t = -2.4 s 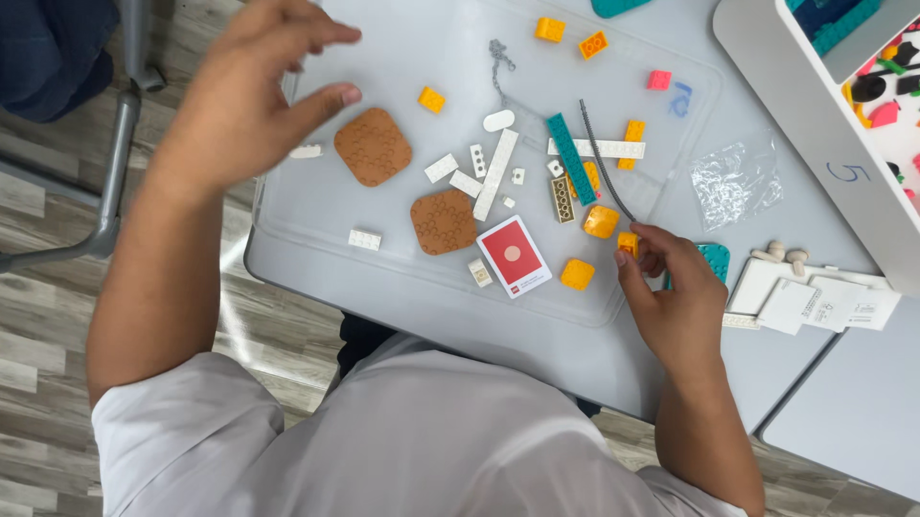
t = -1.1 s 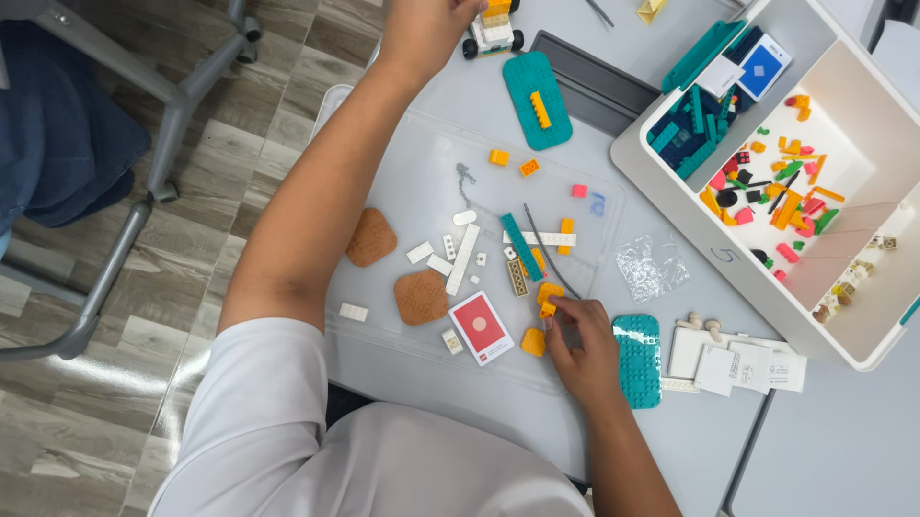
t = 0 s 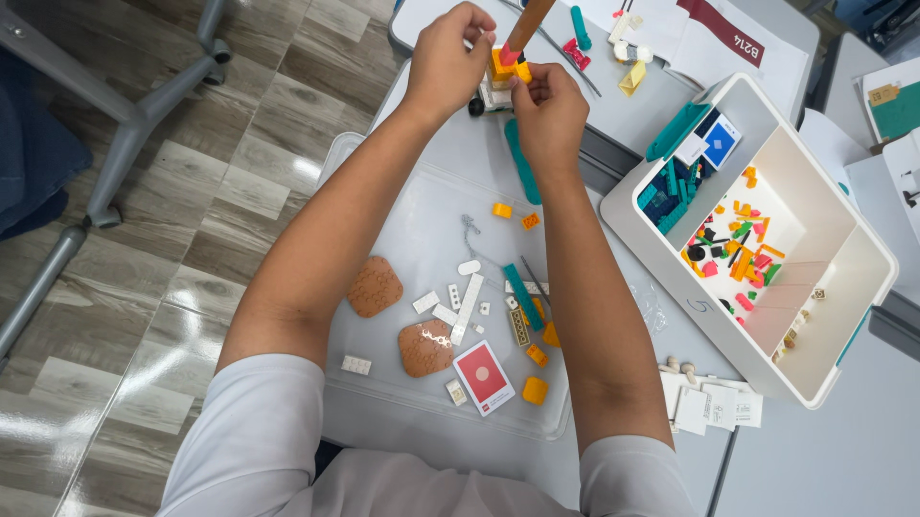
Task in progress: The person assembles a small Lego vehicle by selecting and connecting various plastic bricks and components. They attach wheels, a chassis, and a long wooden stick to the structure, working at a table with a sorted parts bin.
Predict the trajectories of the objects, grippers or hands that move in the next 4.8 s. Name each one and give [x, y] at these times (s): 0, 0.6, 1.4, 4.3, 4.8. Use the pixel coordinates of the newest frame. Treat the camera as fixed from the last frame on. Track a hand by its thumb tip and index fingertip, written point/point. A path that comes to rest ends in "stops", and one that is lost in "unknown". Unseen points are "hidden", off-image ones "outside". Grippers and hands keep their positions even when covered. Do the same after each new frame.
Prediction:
small yellow brick: [499, 65] [515, 77] hidden hidden hidden
tan Lego plate: [519, 327] [519, 327] [519, 327] [561, 295] [570, 315]
Lego vehicle with long brown stick: [502, 83] [499, 90] [502, 90] [521, 124] [521, 124]
left hand: [500, 39]/[498, 35] [525, 50]/[514, 42] [508, 66]/[504, 49] [484, 74]/[471, 85] [472, 91]/[474, 89]
right hand: [515, 77]/[526, 71] [508, 83]/[517, 71] [594, 179]/[604, 138] [562, 309]/[569, 292] [572, 328]/[575, 308]

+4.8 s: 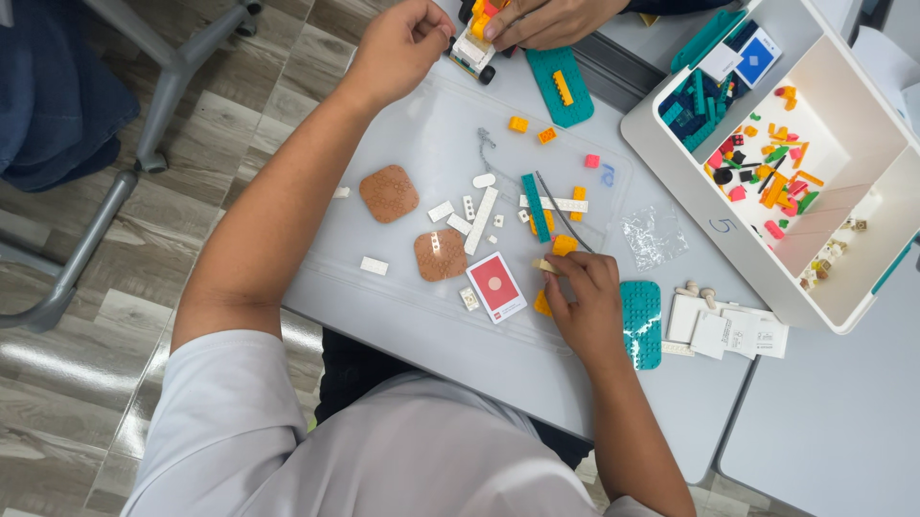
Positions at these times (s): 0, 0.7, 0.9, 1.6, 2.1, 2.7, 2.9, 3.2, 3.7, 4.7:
tan Lego plate: [548, 267] [545, 279] [545, 279] [545, 279] [540, 281] [491, 62] [472, 20] [465, 20] [469, 13] [477, 9]
Lego vehicle with long brown stick: [476, 40] [474, 50] [475, 50] [482, 42] [482, 44] [471, 36] [457, 41] [455, 38] [458, 35] [472, 29]
left hand: [445, 32]/[448, 31] [447, 30]/[452, 17] [451, 27]/[456, 16] [455, 41]/[465, 7] [462, 18]/[470, 0] outside outside/[463, 1] [465, 19]/[465, 3] [461, 8]/outside outside/[455, 8]
right hand: [547, 278]/[549, 257] [546, 292]/[548, 270] [545, 292]/[548, 270] [544, 292]/[547, 271] [544, 292]/[547, 273] [503, 82]/[506, 56] [480, 39]/[484, 14] [477, 44]/[479, 17] [479, 39]/[485, 18] [480, 49]/[482, 15]

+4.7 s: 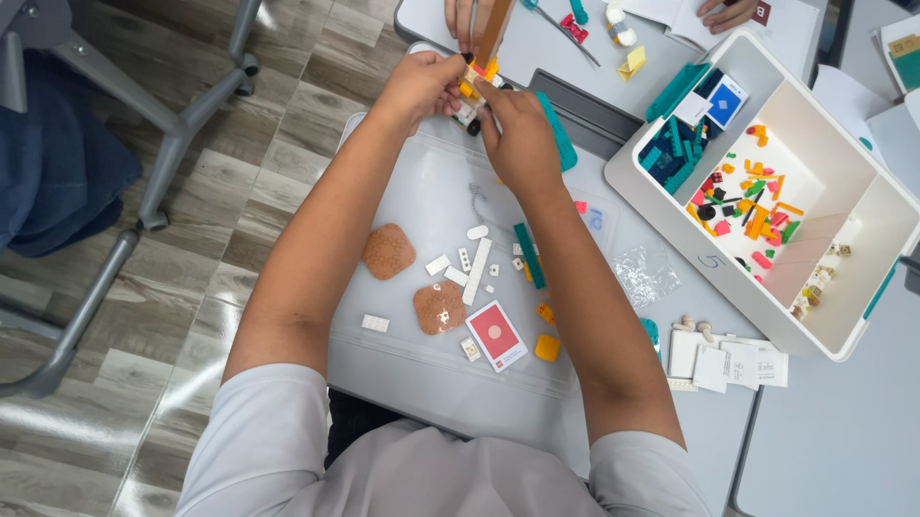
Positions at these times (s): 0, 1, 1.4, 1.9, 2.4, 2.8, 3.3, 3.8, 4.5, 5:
tan Lego plate: [476, 79] [471, 73] [477, 79] [485, 88] [494, 98] stops
Lego vehicle with long brown stick: [473, 96] [488, 95] [502, 96] [499, 76] [493, 111] stops
left hand: [461, 64]/[453, 75] [472, 59]/[458, 51] [487, 51]/[466, 35] [483, 34]/[465, 9] [439, 118]/[420, 70] [330, 243]/[304, 214] [346, 247]/[330, 215] [441, 230]/[437, 195] [304, 281]/[299, 255] [307, 293]/[304, 269]
right hand: [481, 112]/[481, 83] [581, 234]/[580, 222] [662, 238]/[660, 218] [709, 233]/[710, 205] [733, 258]/[750, 227] [619, 268]/[622, 239] [670, 265]/[693, 271] [644, 179]/[654, 169] [644, 3]/[654, 9] unknown

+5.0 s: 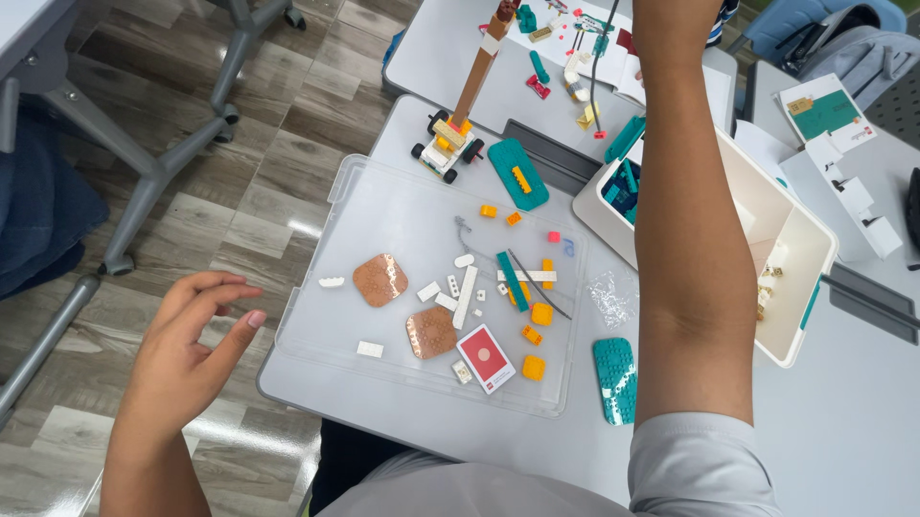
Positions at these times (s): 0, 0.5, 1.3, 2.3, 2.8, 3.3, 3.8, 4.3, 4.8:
Lego vehicle with long brown stick: [447, 146] [447, 146] [447, 146] [447, 146] [447, 146] [447, 146] [447, 146] [447, 146] [444, 122]
grey flexible hose with pink tip: hidden [518, 42] [513, 54] [531, 59] [564, 129] [605, 216] [658, 327] [772, 323] [702, 286]
left hand: [262, 316]/[260, 291] [266, 324]/[262, 298] [269, 332]/[265, 306] [271, 334]/[271, 308] [277, 334]/[275, 307] [300, 331]/[304, 306] [487, 354]/[498, 325] [453, 222]/[457, 200] [431, 101]/[424, 64]

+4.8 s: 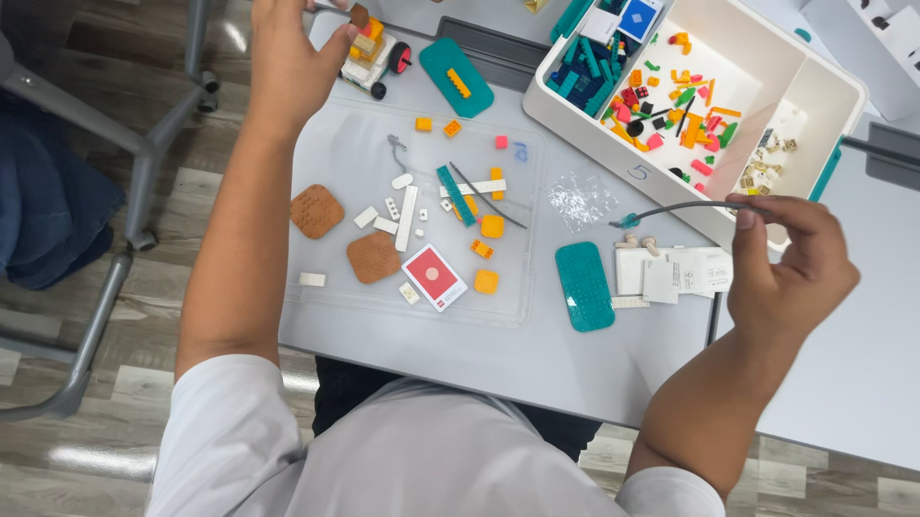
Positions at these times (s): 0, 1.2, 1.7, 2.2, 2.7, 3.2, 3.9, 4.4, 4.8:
grey flexible hose with pink tip: [673, 207] [551, 269] stops
long white Lego plate: [407, 217] [407, 217] [407, 217] [407, 217] [407, 217] [407, 217] [381, 244] [413, 366] [412, 375]
long white Lego plate: [476, 188] [476, 188] [476, 188] [476, 188] [476, 188] [476, 188] [499, 205] [482, 374] [480, 374]
left hand: [349, 33]/outside [411, 212]/[416, 181] [656, 192]/[667, 173] [400, 160]/[398, 147] [379, 270]/[368, 266] [394, 253]/[378, 244] [368, 274]/[359, 273] [375, 373]/[385, 357] [420, 409]/[425, 384]
right hand: [747, 214]/[762, 208] [679, 328]/[684, 310] [544, 412]/[537, 400] [549, 419]/[542, 412] [549, 401]/[542, 397] [520, 225]/[515, 212] [517, 210]/[525, 201] [508, 388]/[499, 379] [505, 385]/[496, 368]

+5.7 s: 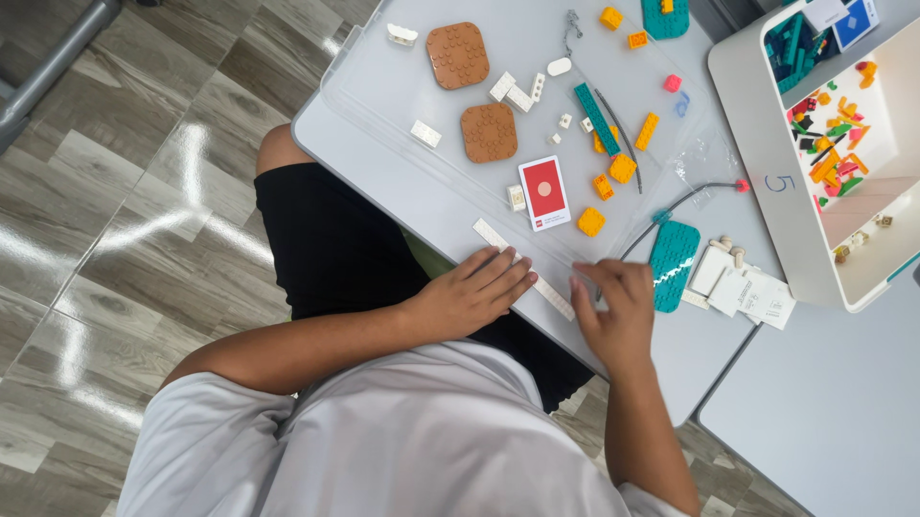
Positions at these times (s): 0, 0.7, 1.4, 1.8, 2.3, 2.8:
long white Lego plate: [500, 246] [518, 250] [520, 252] [516, 251] [510, 255] [500, 243]
small white brick: [519, 98] [585, 226] [539, 278] [535, 274] [529, 274] [529, 268]
left hand: [505, 305]/[532, 271] [502, 304]/[517, 259] [504, 304]/[523, 263] [508, 304]/[525, 263] [506, 297]/[526, 268] [439, 165]/[447, 144]
right hand: [574, 280]/[579, 265] [579, 239]/[592, 222] [539, 293]/[549, 276] [536, 287]/[540, 278] [529, 288]/[536, 275] [524, 281]/[534, 260]

